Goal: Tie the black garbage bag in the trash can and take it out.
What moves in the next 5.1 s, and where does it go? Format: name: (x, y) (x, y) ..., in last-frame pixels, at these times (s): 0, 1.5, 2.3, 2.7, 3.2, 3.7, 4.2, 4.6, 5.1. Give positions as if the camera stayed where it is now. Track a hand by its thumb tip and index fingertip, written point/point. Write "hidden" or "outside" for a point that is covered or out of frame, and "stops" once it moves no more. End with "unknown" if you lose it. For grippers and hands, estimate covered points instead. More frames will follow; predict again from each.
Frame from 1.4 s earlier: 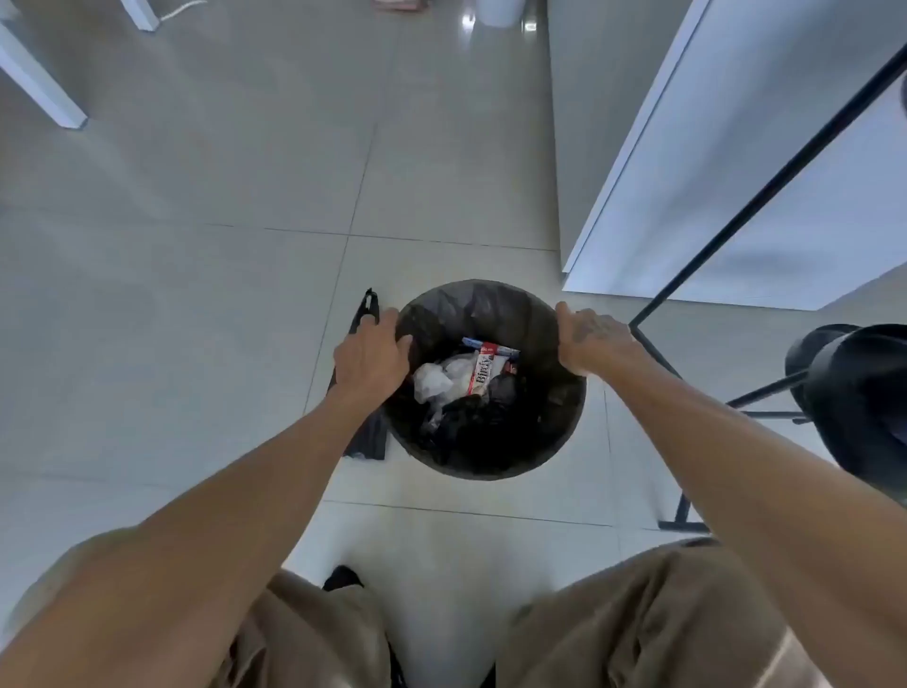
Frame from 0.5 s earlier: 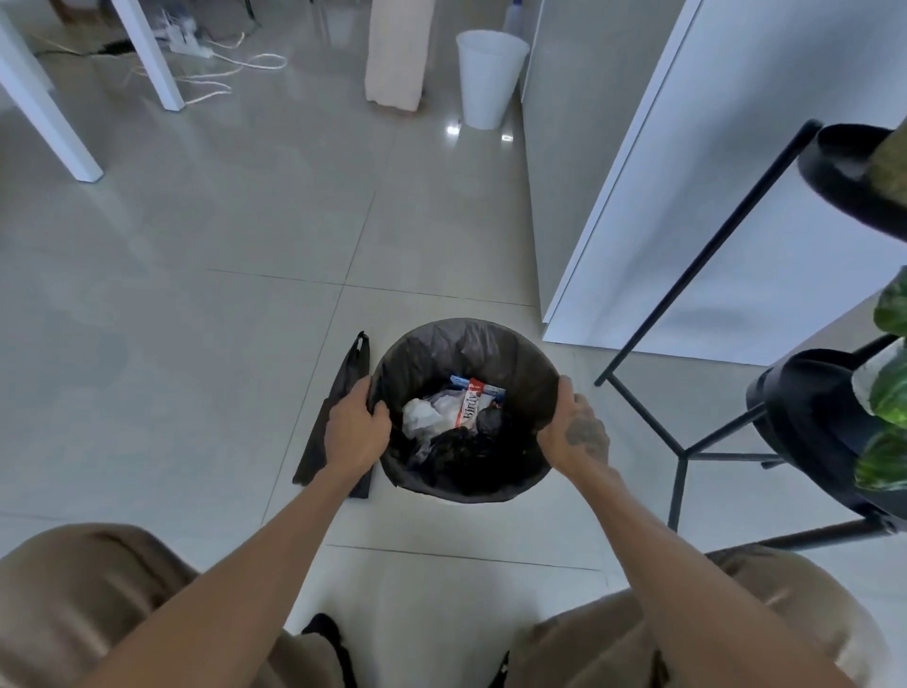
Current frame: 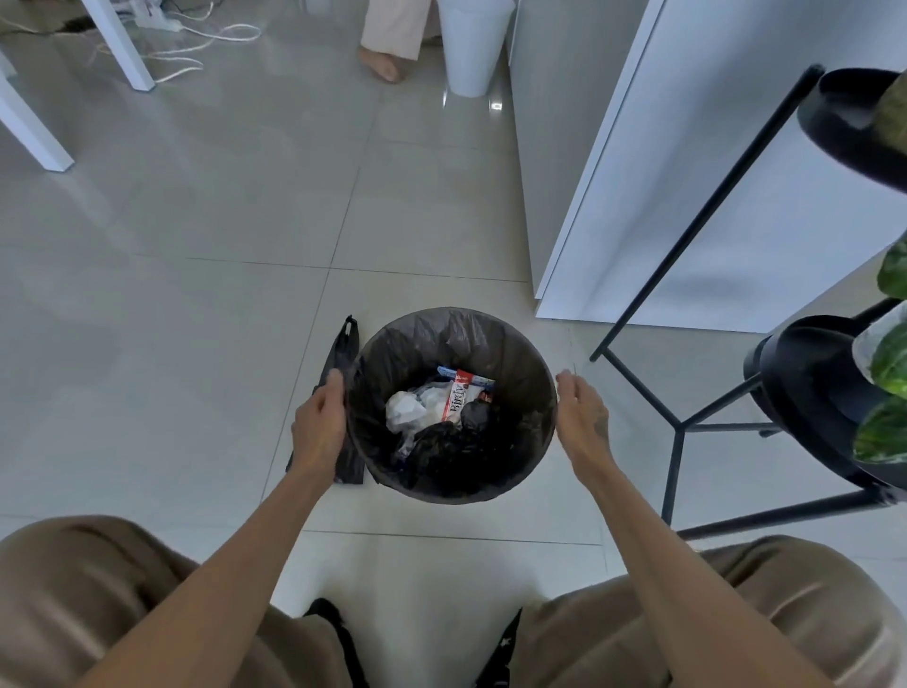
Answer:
filled black garbage bag: (451, 406) (449, 420) (444, 436) (444, 447) (455, 447) (458, 440) (446, 448) stops
left hand: (338, 373)/(360, 399) (361, 414)/(355, 408) (355, 360)/(357, 344) (342, 323)/(347, 341) (420, 273)/(434, 261) (441, 287)/(458, 203) (425, 302)/(455, 254) (439, 324)/(455, 323) (459, 328)/(453, 310)
right hand: (565, 374)/(551, 385) (520, 392)/(518, 353) (550, 384)/(550, 307) (540, 347)/(533, 316) (533, 280)/(515, 239) (521, 267)/(526, 205) (513, 308)/(511, 262) (501, 346)/(484, 334) (492, 304)/(489, 305)

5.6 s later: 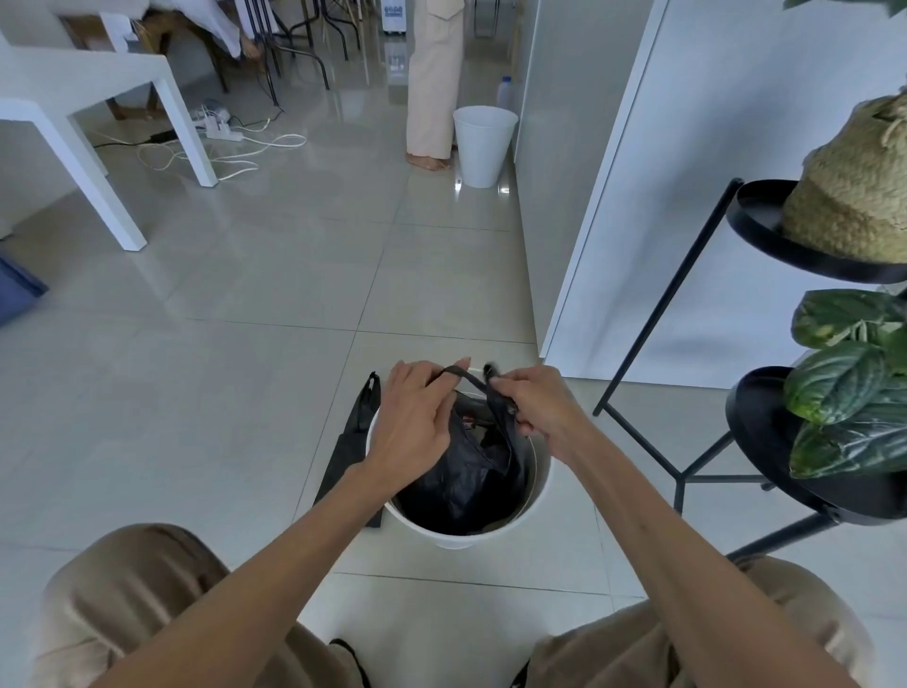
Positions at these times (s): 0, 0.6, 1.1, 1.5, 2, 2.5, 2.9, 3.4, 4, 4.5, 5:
filled black garbage bag: (465, 465) (460, 474) (459, 473) (460, 450) (449, 458) (458, 457) (460, 461) (580, 491) (611, 571) (609, 562) (577, 558)
left hand: (446, 394)/(462, 362) (494, 442)/(477, 426) (450, 417)/(439, 430) (431, 357)/(430, 372) (400, 344)/(398, 376) (364, 377)/(358, 408) (446, 423)/(426, 394) (574, 500)/(549, 446) (601, 565)/(581, 535) (598, 548)/(596, 536) (577, 479)/(581, 466)
right hand: (493, 380)/(488, 395) (486, 415)/(491, 429) (505, 423)/(513, 434) (523, 334)/(520, 357) (546, 349)/(551, 374) (581, 390)/(586, 411) (492, 451)/(504, 400) (643, 461)/(649, 456) (656, 557)/(661, 550) (656, 560)/(650, 525) (622, 482)/(616, 467)

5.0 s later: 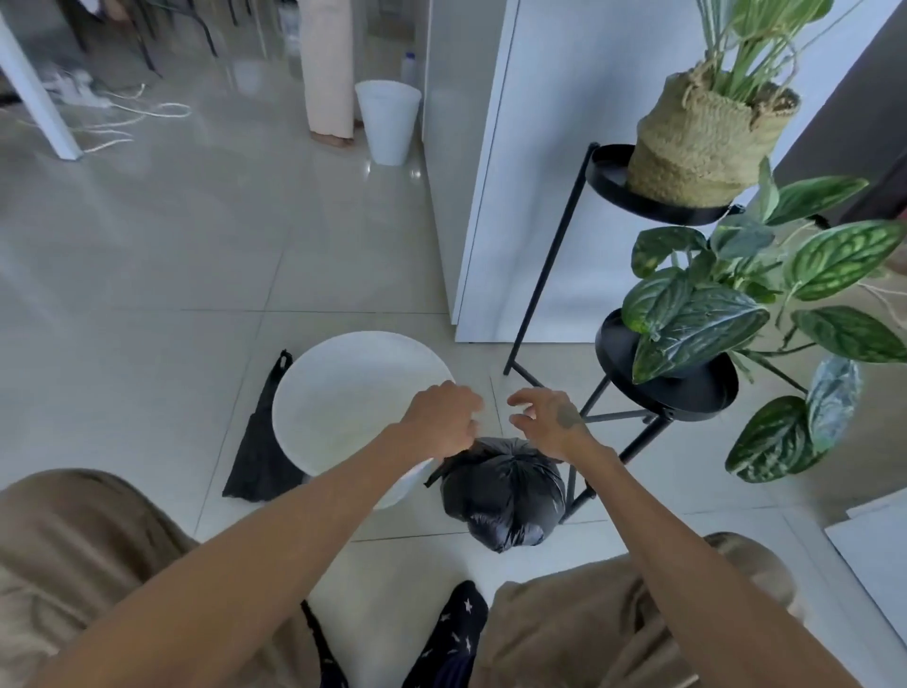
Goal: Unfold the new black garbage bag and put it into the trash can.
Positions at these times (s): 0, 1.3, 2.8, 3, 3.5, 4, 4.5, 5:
new black garbage bag: (261, 443) (268, 442) (339, 351) (357, 342) (391, 354) (377, 366) (358, 364) (350, 368)
left hand: (473, 414)/(478, 404) (274, 462)/(237, 464) (338, 379)/(320, 339) (348, 360)/(321, 292) (317, 398)/(315, 397) (356, 350)/(340, 301) (354, 358)/(355, 357) (376, 361)/(363, 334)
right hand: (514, 414)/(510, 404) (446, 382)/(440, 353) (365, 318)/(362, 321) (370, 326)/(372, 323) (402, 318)/(404, 308) (385, 350)/(381, 338) (382, 336)/(396, 303) (379, 338)/(375, 334)

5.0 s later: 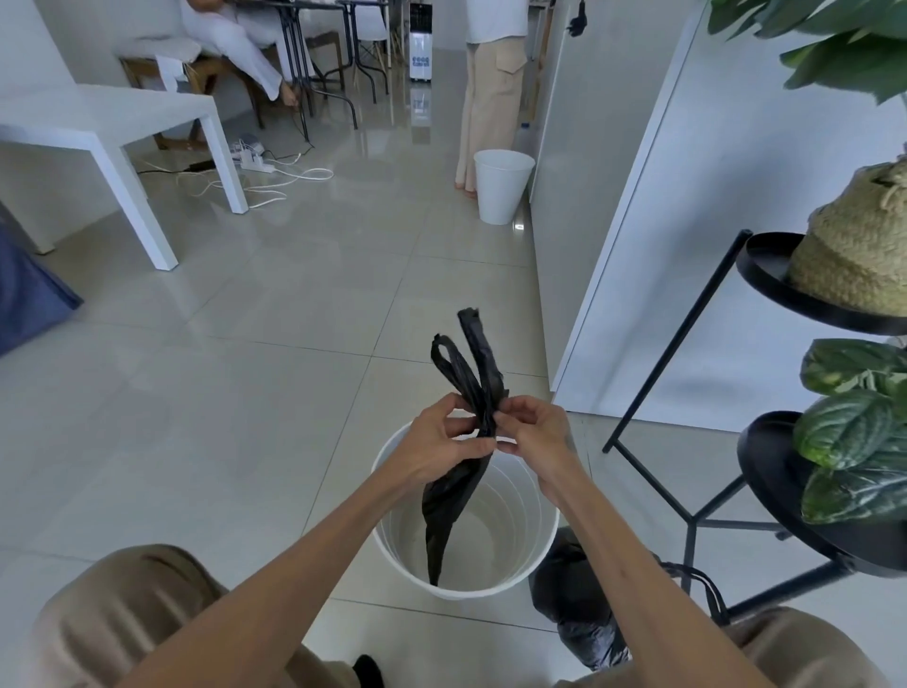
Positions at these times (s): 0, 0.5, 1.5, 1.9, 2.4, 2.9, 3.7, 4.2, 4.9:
new black garbage bag: (468, 447) (471, 443) (458, 478) (450, 501) (482, 478) (484, 473) (454, 479) (489, 478) (477, 489)
left hand: (495, 444)/(482, 412) (474, 441)/(490, 415) (453, 444)/(422, 392) (430, 494)/(459, 467) (472, 507)/(476, 457) (442, 489)/(452, 484) (371, 447)/(355, 448) (451, 535)/(450, 506) (480, 450)/(460, 467)
right hand: (497, 417)/(494, 413) (484, 413)/(482, 409) (501, 437)/(517, 403) (499, 481)/(483, 452) (518, 424)/(517, 423) (529, 426)/(529, 416) (584, 435)/(580, 414) (499, 424)/(507, 425) (484, 452)/(488, 452)

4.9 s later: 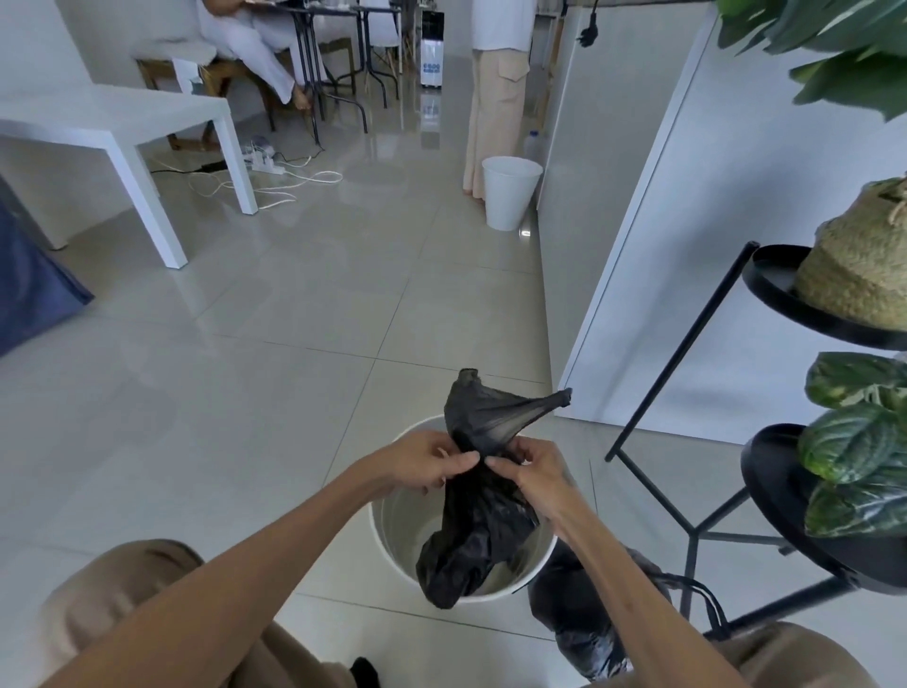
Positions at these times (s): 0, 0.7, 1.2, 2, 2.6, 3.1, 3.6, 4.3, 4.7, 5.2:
new black garbage bag: (479, 494) (500, 495) (494, 499) (475, 472) (470, 495) (471, 503) (460, 504) (486, 491) (485, 496) (482, 490)
left hand: (482, 454)/(462, 471) (438, 479)/(457, 464) (490, 466)/(494, 461) (397, 466)/(424, 434) (401, 473)/(396, 448) (448, 459)/(446, 439) (413, 482)/(412, 455) (478, 512)/(463, 483) (382, 462)/(398, 425) (405, 441)/(423, 407)
right hand: (486, 457)/(490, 457) (539, 445)/(538, 449) (520, 437)/(519, 438) (558, 479)/(550, 464) (586, 485)/(552, 415) (583, 498)/(544, 479) (449, 522)/(489, 488) (570, 512)/(552, 432) (584, 490)/(580, 450) (537, 512)/(566, 433)

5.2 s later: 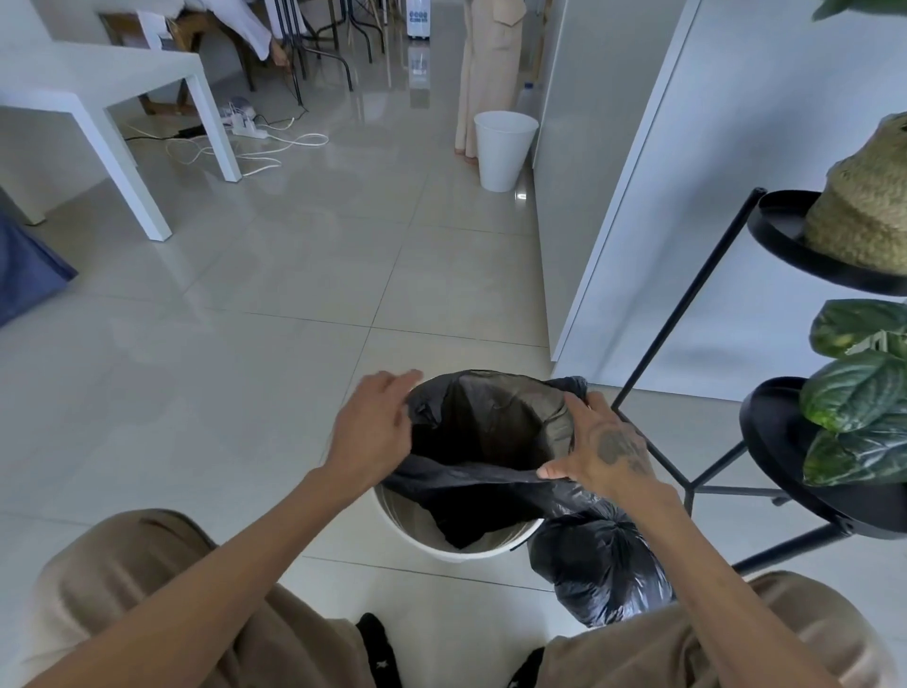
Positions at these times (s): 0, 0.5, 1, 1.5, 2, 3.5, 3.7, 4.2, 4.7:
new black garbage bag: (479, 451) (476, 447) (467, 450) (476, 447) (470, 431) (460, 468) stops
left hand: (399, 406)/(417, 371) (456, 407)/(410, 410) (374, 399)/(385, 382) (439, 403)/(456, 387) (431, 381)/(429, 366) (366, 513)/(387, 503) (391, 543)/(382, 523) (392, 596)/(383, 564) (336, 530)/(368, 522)
right hand: (535, 471)/(564, 393) (532, 456)/(559, 408) (542, 479)/(583, 407) (518, 432)/(513, 413) (506, 405)/(502, 373) (527, 533)/(531, 520) (518, 565)/(531, 541) (525, 598)/(533, 572) (552, 563)/(524, 550)

